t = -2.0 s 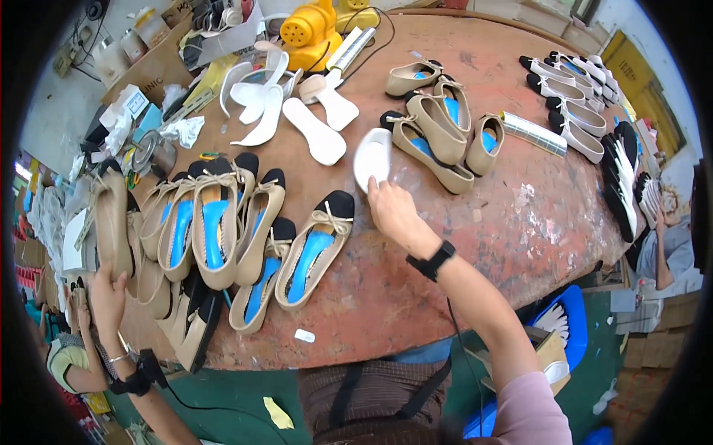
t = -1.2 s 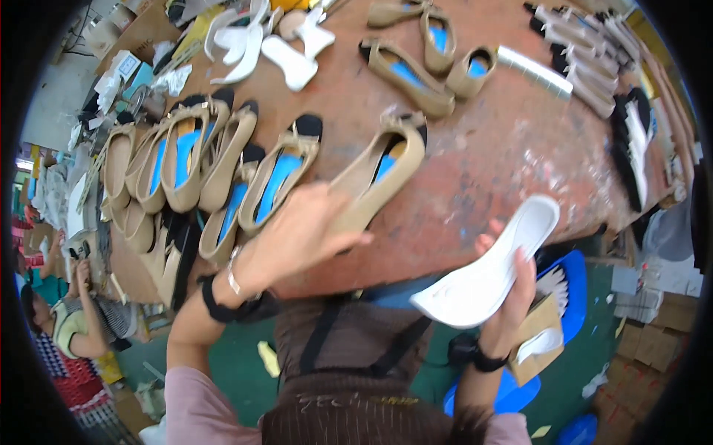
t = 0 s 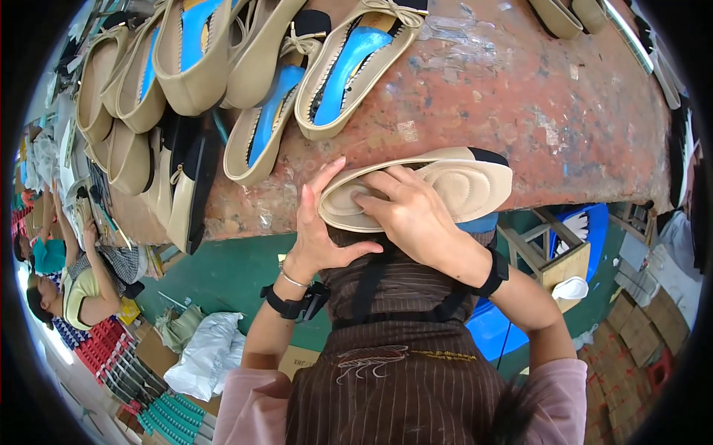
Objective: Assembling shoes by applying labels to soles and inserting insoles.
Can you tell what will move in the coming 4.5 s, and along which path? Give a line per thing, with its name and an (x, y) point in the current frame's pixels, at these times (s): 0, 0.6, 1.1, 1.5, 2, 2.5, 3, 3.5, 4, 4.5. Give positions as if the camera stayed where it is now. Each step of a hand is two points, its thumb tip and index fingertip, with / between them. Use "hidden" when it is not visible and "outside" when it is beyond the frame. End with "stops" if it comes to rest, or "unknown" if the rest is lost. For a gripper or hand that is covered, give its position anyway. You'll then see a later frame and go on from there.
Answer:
white and beige insole: (421, 194) (421, 189) (448, 151) (442, 148) (452, 134) hidden hidden hidden hidden hidden
beige flat shoe with black toe: (410, 189) (417, 192) (447, 141) (449, 140) (455, 130) (248, 148) hidden hidden hidden hidden
white and beige insole: outside outside outside outside outside outside outside (669, 187) (556, 211) (505, 213)
beige flat shoe with black toe: (554, 16) (554, 16) (554, 16) (554, 16) (554, 16) (554, 16) (554, 16) outside (444, 159) (428, 173)
left hand: (382, 247)/(301, 178) (349, 206)/(342, 189) (437, 237)/(442, 207) (440, 234)/(441, 209) (439, 236)/(438, 214) (250, 322)/(200, 262) unknown
right hand: (379, 218)/(365, 197) (408, 217)/(389, 199) (477, 149)/(479, 118) (455, 134)/(453, 86) (450, 164)/(457, 113) outside outside (683, 204)/(684, 176) (596, 186)/(565, 152) (540, 166)/(491, 139)

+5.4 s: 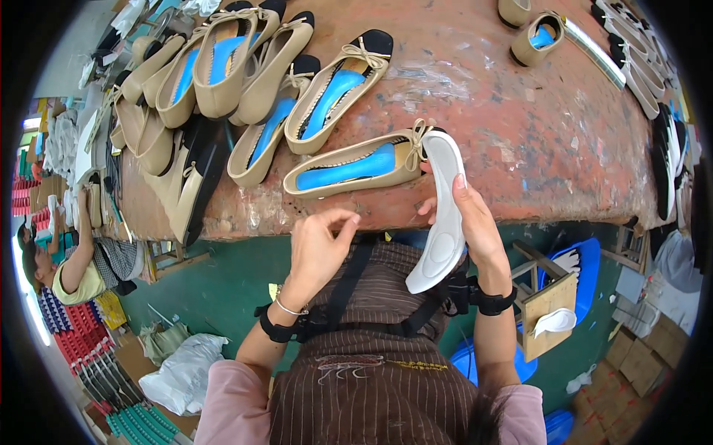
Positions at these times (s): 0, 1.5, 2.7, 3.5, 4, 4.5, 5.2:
white and beige insole: (444, 214) (433, 151) (448, 143) (511, 135) (395, 174) (373, 175) (373, 181)
beige flat shoe with black toe: (359, 166) (359, 166) (363, 178) (362, 178) (350, 173) (357, 173) (364, 180)
left hand: (352, 223)/(352, 220) (385, 215)/(372, 200) (312, 175)/(309, 170) (307, 192)/(306, 171) (330, 213)/(286, 146) (328, 214)/(272, 146) (315, 186)/(318, 163)
right hand: (457, 172)/(425, 167) (442, 178)/(436, 149) (452, 164)/(450, 151) (507, 161)/(518, 124) (397, 198)/(379, 174) (345, 197)/(338, 177) (324, 203)/(313, 180)

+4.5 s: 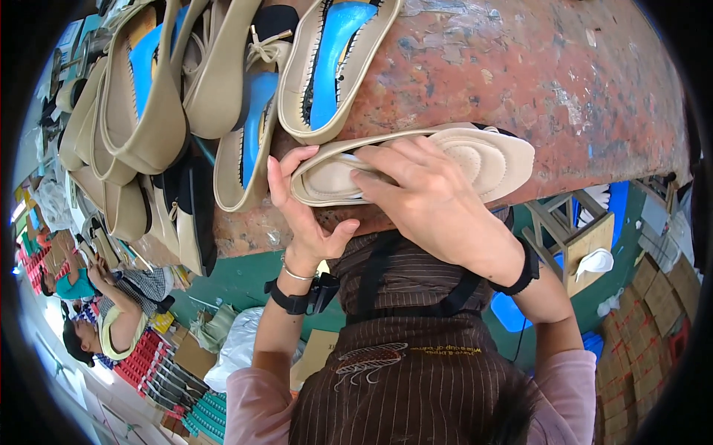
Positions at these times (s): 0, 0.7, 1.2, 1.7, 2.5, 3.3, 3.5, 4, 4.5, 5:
white and beige insole: (421, 169) (422, 171) (425, 135) (437, 144) (440, 112) (418, 134) hidden hidden hidden hidden
beige flat shoe with black toe: (396, 167) (409, 167) (420, 134) (437, 90) (449, 99) (415, 108) (214, 171) (85, 192) hidden hidden
left hand: (366, 225)/(263, 153) (340, 190)/(334, 153) (399, 216)/(374, 171) (438, 221)/(437, 203) (443, 215)/(438, 197) (428, 226)/(425, 197) (229, 342)/(173, 282) (89, 202)/(79, 207) unknown
right hand: (385, 200)/(369, 174) (354, 203)/(333, 176) (465, 116)/(467, 73) (455, 184)/(457, 155) (447, 111)/(436, 60) (414, 88)/(398, 63) unknown

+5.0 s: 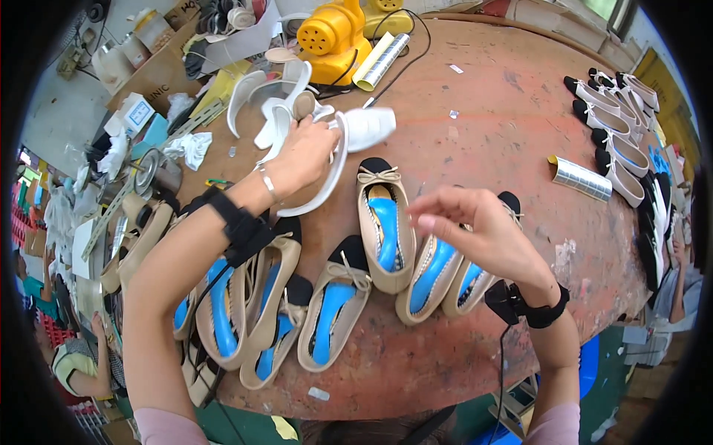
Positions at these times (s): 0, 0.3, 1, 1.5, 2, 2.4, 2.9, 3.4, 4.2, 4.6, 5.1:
beige flat shoe with black toe: (334, 306) (334, 306) (334, 306) (331, 304) (340, 393) (334, 400) (334, 400) (332, 398) (335, 398) (340, 396) (365, 362)
white and beige insole: (329, 172) (380, 260) outside outside (460, 429) (350, 430) (344, 430) (355, 407) (350, 397) (339, 406) (353, 406)
left hand: (318, 147)/(327, 143) (307, 267)/(306, 255) (419, 419)/(424, 406) (346, 350)/(330, 347) (313, 417)/(305, 411) (312, 432)/(310, 431) (305, 431)/(298, 431) (317, 424)/(262, 398) (312, 423)/(282, 386) (301, 406)/(294, 396) (373, 432)/(368, 414)
right hand: (422, 229)/(411, 217) (416, 296)/(423, 233) (446, 432)/(459, 407) (496, 396)/(467, 391) (498, 376)/(476, 373) outside/(324, 433) outside/(324, 436) (337, 421)/(328, 410) (318, 419)/(301, 409) (339, 407)/(327, 396) (379, 399)/(370, 377)

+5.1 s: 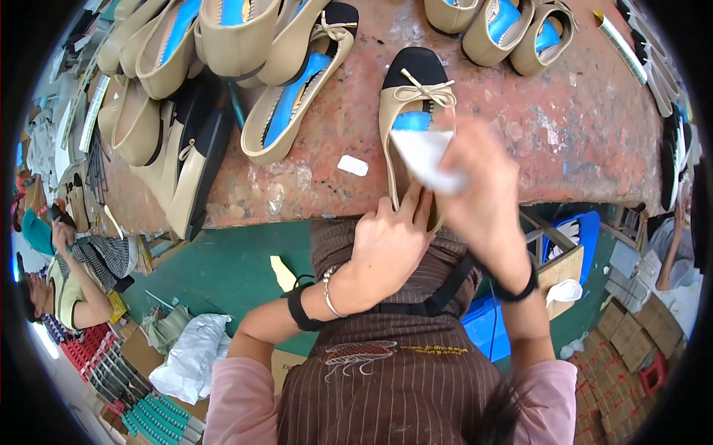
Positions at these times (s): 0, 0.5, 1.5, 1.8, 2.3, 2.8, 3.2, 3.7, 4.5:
beige flat shoe with black toe: (452, 13) (452, 13) (452, 13) (452, 13) (452, 13) outside (360, 156) (350, 161) (357, 166)
beige flat shoe with black toe: (414, 133) (419, 139) (423, 133) (293, 176) (155, 138) (80, 121) hidden hidden hidden
white and beige insole: (423, 159) (414, 144) hidden hidden hidden hidden hidden hidden hidden
white and beige insole: outside outside outside outside outside (602, 178) (449, 165) (412, 150) (435, 128)
left hand: (420, 239)/(417, 208) (421, 237)/(420, 195) (421, 236)/(420, 204) (244, 325)/(234, 271) (83, 93)/(67, 72) (462, 56)/(451, 30) (308, 211)/(301, 201) (312, 197)/(299, 166) (312, 185)/(303, 170)
right hand: (445, 169)/(442, 122) (426, 150)/(418, 116) (419, 133)/(420, 111) (485, 39)/(443, 5) outside (647, 150)/(603, 107) (421, 191)/(407, 162) (389, 181)/(371, 161) (426, 162)/(418, 127)

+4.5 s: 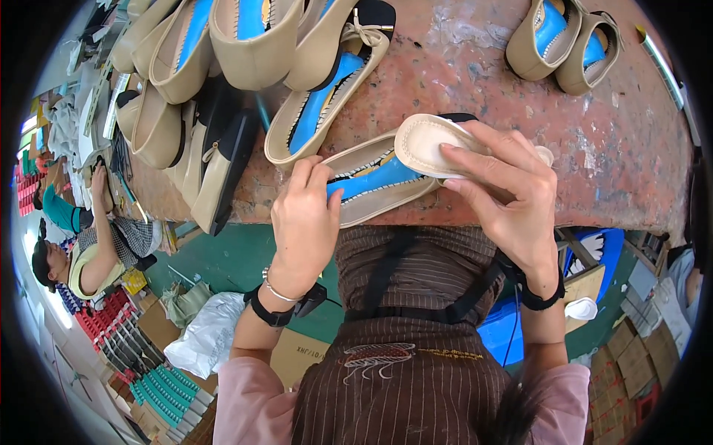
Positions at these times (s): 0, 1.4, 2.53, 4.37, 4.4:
beige flat shoe with black toe: (384, 176) (379, 176) (420, 130) (105, 93) (105, 93)
white and beige insole: (468, 151) (408, 175) (414, 133) hidden hidden
left hand: (338, 192)/(329, 177) (343, 217)/(330, 178) (426, 229)/(421, 204) (118, 118)/(105, 103) (128, 102)/(113, 85)
right hand: (456, 184)/(450, 149) (354, 225)/(329, 206) (417, 117)/(409, 78) outside outside

